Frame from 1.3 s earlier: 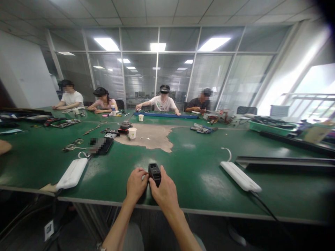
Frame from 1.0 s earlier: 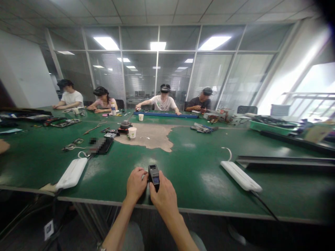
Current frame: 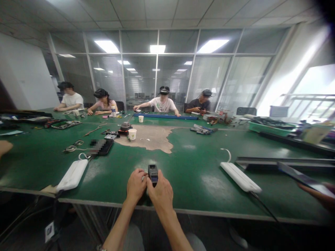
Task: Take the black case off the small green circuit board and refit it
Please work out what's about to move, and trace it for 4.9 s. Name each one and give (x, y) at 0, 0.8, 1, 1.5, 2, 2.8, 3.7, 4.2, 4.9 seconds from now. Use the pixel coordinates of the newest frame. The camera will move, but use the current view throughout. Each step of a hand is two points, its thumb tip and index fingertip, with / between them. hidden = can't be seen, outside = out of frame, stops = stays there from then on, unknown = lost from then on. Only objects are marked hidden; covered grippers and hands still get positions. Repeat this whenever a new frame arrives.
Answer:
black plastic case: (153, 174) (168, 176) (167, 176) (168, 177) (155, 170) (153, 177) (159, 165) (169, 174) (163, 168)
right hand: (151, 178)/(159, 170) (168, 179)/(175, 171) (166, 181)/(174, 171) (168, 181)/(174, 173) (155, 174)/(163, 164) (153, 183)/(160, 172) (158, 169)/(166, 160) (170, 178)/(177, 171) (163, 171)/(172, 161)

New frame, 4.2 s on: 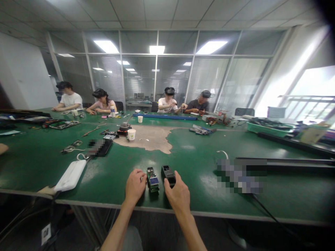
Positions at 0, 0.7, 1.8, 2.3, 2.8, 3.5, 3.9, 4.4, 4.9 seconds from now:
black plastic case: (168, 175) (162, 168) (152, 176) (152, 172) (168, 173) (168, 177) (165, 171) (152, 174) (152, 177)
right hand: (169, 179)/(176, 171) (162, 171)/(171, 161) (150, 181)/(159, 170) (151, 177)/(160, 168) (167, 176)/(176, 167) (167, 181)/(177, 170) (165, 174)/(175, 164) (152, 177)/(161, 165) (151, 182)/(161, 169)

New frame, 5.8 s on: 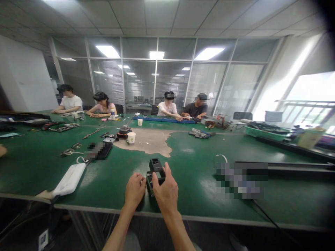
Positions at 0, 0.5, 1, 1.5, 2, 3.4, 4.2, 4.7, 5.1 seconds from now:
black plastic case: (158, 169) (168, 179) (167, 179) (160, 172) (152, 176) (152, 180) (154, 172) (168, 178) (168, 179)
right hand: (157, 174)/(167, 163) (167, 182)/(176, 172) (166, 183)/(176, 173) (159, 175)/(170, 165) (151, 181)/(161, 169) (151, 185)/(158, 177) (154, 175)/(161, 167) (168, 181)/(175, 175) (166, 182)/(175, 175)

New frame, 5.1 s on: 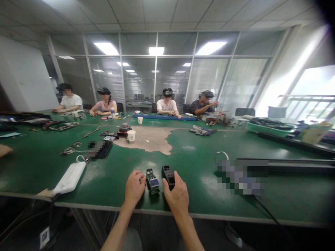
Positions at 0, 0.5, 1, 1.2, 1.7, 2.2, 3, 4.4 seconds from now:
black plastic case: (168, 176) (157, 170) (151, 176) (151, 179) (151, 179) (155, 169) (168, 177) (151, 179)
right hand: (166, 180)/(175, 172) (156, 173)/(163, 165) (151, 181)/(158, 172) (151, 184)/(157, 175) (150, 184)/(158, 175) (153, 174)/(162, 164) (166, 181)/(176, 172) (151, 184)/(156, 173)

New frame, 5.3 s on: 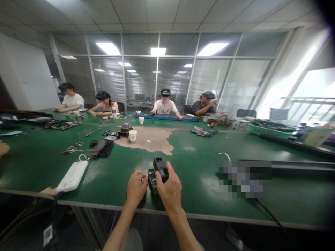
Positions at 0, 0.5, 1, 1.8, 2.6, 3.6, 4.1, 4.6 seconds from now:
black plastic case: (161, 169) (171, 177) (168, 173) (154, 179) (155, 179) (174, 177) (175, 178) (160, 172)
right hand: (160, 172)/(169, 162) (169, 180)/(180, 172) (167, 175)/(173, 170) (154, 184)/(161, 176) (154, 182)/(160, 175) (173, 182)/(184, 175) (174, 182)/(181, 177) (162, 177)/(165, 170)

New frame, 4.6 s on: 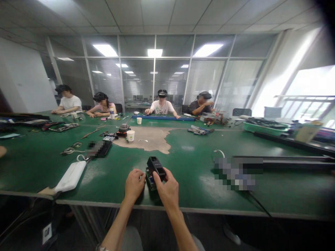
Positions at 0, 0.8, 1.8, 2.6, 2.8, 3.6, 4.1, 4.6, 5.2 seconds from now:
black plastic case: (157, 169) (152, 178) (160, 164) (168, 174) (168, 175) (153, 175) (152, 177) (151, 174) (167, 171)
right hand: (158, 173)/(161, 167) (152, 183)/(158, 176) (159, 170)/(164, 164) (167, 178)/(177, 171) (168, 178)/(173, 174) (153, 180)/(157, 174) (152, 183)/(160, 175) (150, 178)/(156, 173) (167, 174)/(172, 170)

